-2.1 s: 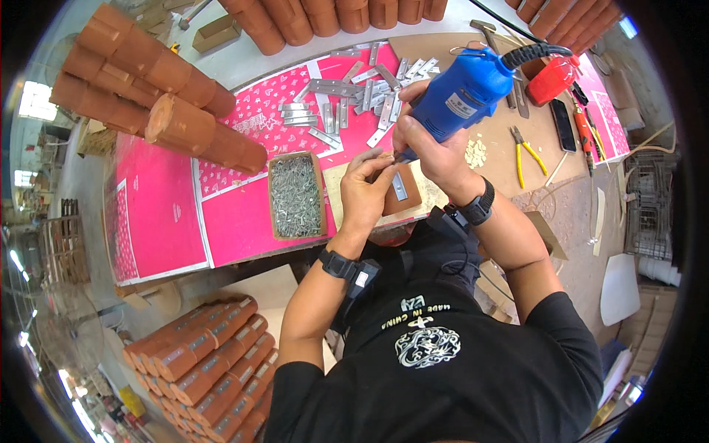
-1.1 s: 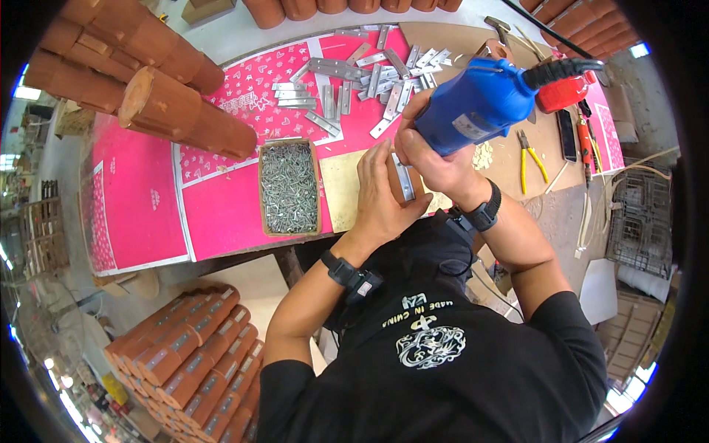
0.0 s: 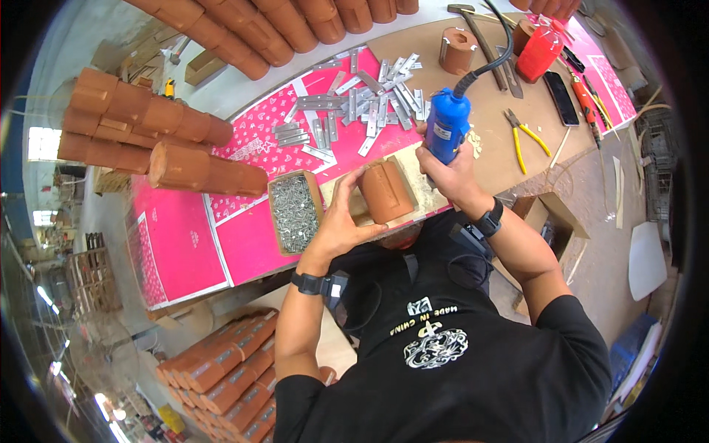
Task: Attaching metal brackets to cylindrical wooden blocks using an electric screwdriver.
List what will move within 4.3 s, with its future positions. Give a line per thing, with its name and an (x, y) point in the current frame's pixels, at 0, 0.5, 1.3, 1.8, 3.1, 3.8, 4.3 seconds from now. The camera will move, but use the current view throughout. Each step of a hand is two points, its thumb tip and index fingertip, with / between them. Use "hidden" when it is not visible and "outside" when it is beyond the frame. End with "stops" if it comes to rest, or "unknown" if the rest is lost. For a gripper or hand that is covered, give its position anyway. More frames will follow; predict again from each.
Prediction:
blue electric screwdriver: (446, 127) (448, 127) (456, 125) (458, 126) (425, 107) (380, 116) (376, 140)
flat metal bracket: hidden (331, 131) (379, 169) (382, 179) (397, 184) (388, 191) (385, 184)
left hand: (386, 226)/(362, 168) (328, 163)/(333, 155) (372, 152)/(367, 140) (376, 161)/(372, 153) (394, 179)/(382, 163) (382, 177)/(375, 166) (378, 170)/(374, 160)
right hand: (417, 152)/(419, 132) (419, 152)/(421, 132) (424, 148)/(428, 127) (425, 149)/(430, 130) (417, 128)/(419, 112) (385, 150)/(396, 115) (479, 154)/(481, 147)

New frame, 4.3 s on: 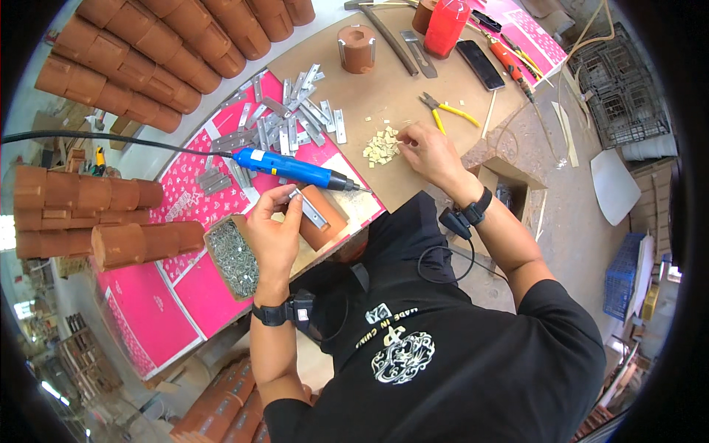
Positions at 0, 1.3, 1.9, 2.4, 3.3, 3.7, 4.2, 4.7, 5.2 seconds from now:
blue electric screwdriver: (294, 169) (294, 169) (294, 169) (294, 169) (295, 128) (358, 131) (358, 131) (353, 131) (377, 138)
flat metal bracket: (310, 209) (304, 212) (316, 207) (325, 209) (317, 199) (320, 201) (308, 209) stops
left hand: (299, 198)/(293, 188) (290, 196)/(285, 187) (308, 189)/(303, 183) (320, 195)/(311, 188) (316, 184)/(307, 180) (318, 190)/(306, 183) (252, 255)/(245, 249) (235, 249)/(232, 245) (321, 229)/(321, 222)
right hand: (401, 147)/(401, 140) (340, 218)/(331, 214) (366, 194)/(359, 187) (359, 176)/(350, 170) (317, 126)/(307, 113) (352, 134)/(346, 117) (348, 146)/(347, 126) (340, 153)/(339, 130) (379, 125)/(364, 92)

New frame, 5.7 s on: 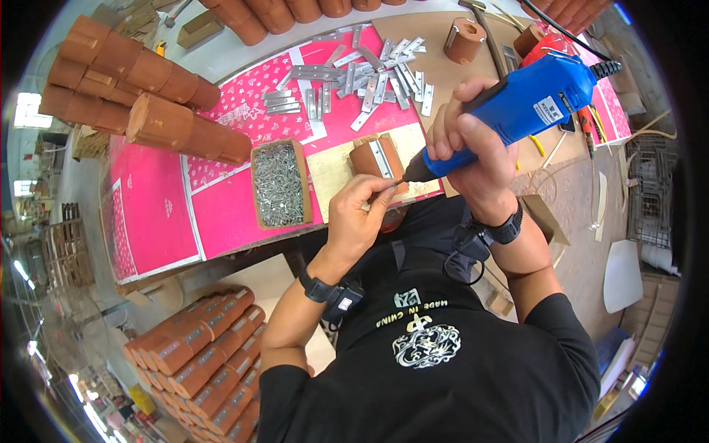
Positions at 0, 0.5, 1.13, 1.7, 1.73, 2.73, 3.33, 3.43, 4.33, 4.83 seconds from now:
blue electric screwdriver: (512, 111) (484, 105) (469, 103) (469, 105) (470, 104) (467, 101) (436, 92) (432, 94) (464, 125) (467, 124)
small metal screw: (397, 183) (392, 167) (390, 173) (390, 173) (390, 173) hidden hidden hidden hidden hidden
left hand: (391, 190)/(392, 182) (389, 176)/(387, 166) (407, 191)/(372, 146) (414, 193)/(367, 142) (412, 193)/(372, 144) (417, 195)/(363, 139) (419, 195)/(365, 140) (419, 195)/(365, 140) (291, 185)/(286, 183) (283, 180)/(279, 173)
right hand: (464, 120)/(457, 88) (423, 120)/(423, 92) (419, 127)/(415, 102) (424, 125)/(419, 103) (424, 125)/(420, 103) (414, 132)/(412, 110) (401, 133)/(403, 120) (400, 134)/(402, 121) (426, 135)/(432, 118) (432, 132)/(434, 115)

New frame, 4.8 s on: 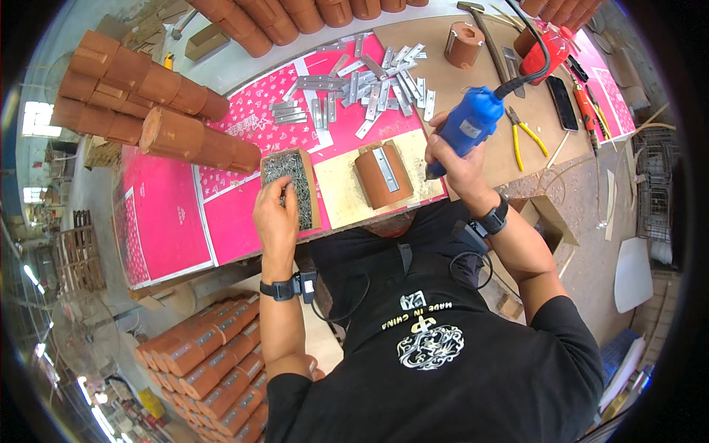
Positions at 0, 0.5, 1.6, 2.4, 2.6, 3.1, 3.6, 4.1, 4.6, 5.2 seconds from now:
blue electric screwdriver: (465, 128) (493, 82) (474, 81) (454, 77) (456, 78) (450, 78) (446, 81) (448, 92) (473, 122) (447, 113)
flat metal bracket: (385, 169) (385, 169) (388, 172) (391, 177) (392, 177) (385, 169) (390, 171) (390, 171) (403, 165) hidden
small metal screw: (290, 179) (389, 168) (391, 162) (386, 158) (388, 158) hidden hidden hidden hidden hidden
left hand: (292, 187)/(288, 180) (386, 177)/(385, 170) (385, 168)/(382, 161) (387, 166)/(383, 158) (387, 164)/(383, 157) (400, 177)/(376, 143) (413, 186)/(376, 140) (418, 188)/(376, 137) (394, 203)/(383, 140) (382, 188)/(356, 146)
right hand: (433, 138)/(436, 120) (446, 87)/(435, 64) (419, 92)/(416, 73) (402, 94)/(399, 76) (401, 97)/(398, 77) (394, 98)/(391, 79) (383, 105)/(390, 99) (387, 112)/(391, 98) (433, 131)/(438, 118) (418, 128)/(423, 114)

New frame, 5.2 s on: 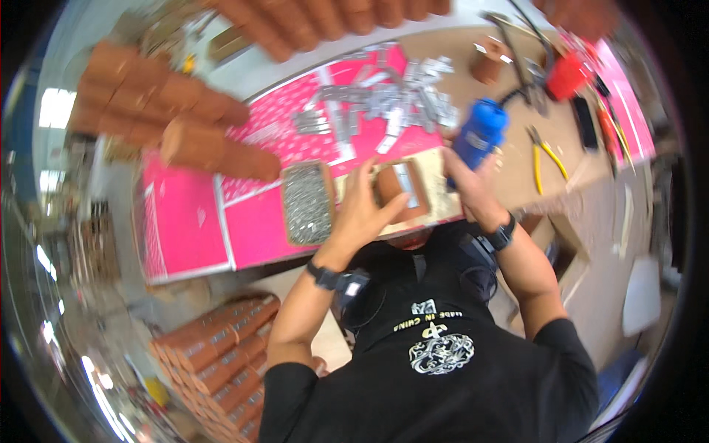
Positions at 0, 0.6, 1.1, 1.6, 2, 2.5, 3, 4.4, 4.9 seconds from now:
blue electric screwdriver: (477, 136) (491, 125) (486, 115) (486, 120) (490, 126) (498, 123) (483, 141) (484, 141) (490, 148)
brown cylindrical wooden block: (401, 190) (352, 244) (299, 375) (299, 377) (301, 378) (305, 374) hidden hidden hidden
left hand: (408, 204)/(385, 159) (356, 257)/(332, 246) (306, 369)/(297, 375) (304, 373)/(298, 380) (308, 374)/(301, 377) (313, 367)/(292, 378) (225, 217)/(189, 208) (395, 164)/(375, 149) (319, 189)/(315, 178)
right hand: (448, 150)/(454, 135) (467, 125)/(465, 115) (466, 113)/(462, 106) (467, 114)/(465, 102) (470, 118)/(469, 108) (472, 117)/(470, 116) (457, 146)/(460, 134) (447, 156)/(455, 138) (452, 157)/(459, 142)

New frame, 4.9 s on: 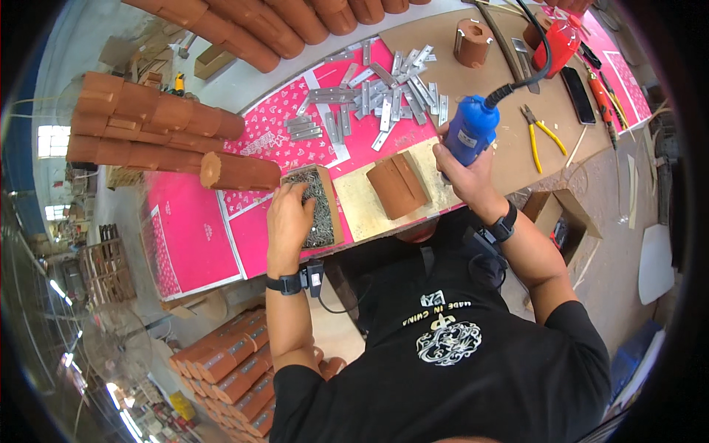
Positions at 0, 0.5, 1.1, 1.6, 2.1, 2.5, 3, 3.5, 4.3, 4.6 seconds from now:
blue electric screwdriver: (469, 133) (469, 134) (479, 133) (482, 137) (479, 138) (473, 124) (417, 98) (388, 131) stops
flat metal bracket: hidden hidden (363, 144) (389, 161) (400, 176) (410, 172) (410, 171) (401, 178) (398, 171) (391, 161)
left hand: (310, 198)/(306, 187) (384, 142)/(373, 131) (374, 145)/(359, 119) (395, 159)/(382, 139) (402, 173)/(391, 157) (409, 169)/(397, 151) (408, 165)/(395, 152) (398, 168)/(387, 152) (392, 154)/(387, 146) (381, 141)/(376, 135)
right hand: (434, 148)/(439, 131) (435, 149)/(441, 131) (441, 145)/(446, 128) (443, 147)/(448, 131) (441, 147)/(447, 132) (447, 128)/(451, 116) (418, 122)/(429, 94) (461, 136)/(466, 120) (470, 172)/(470, 166) (417, 196)/(418, 189)

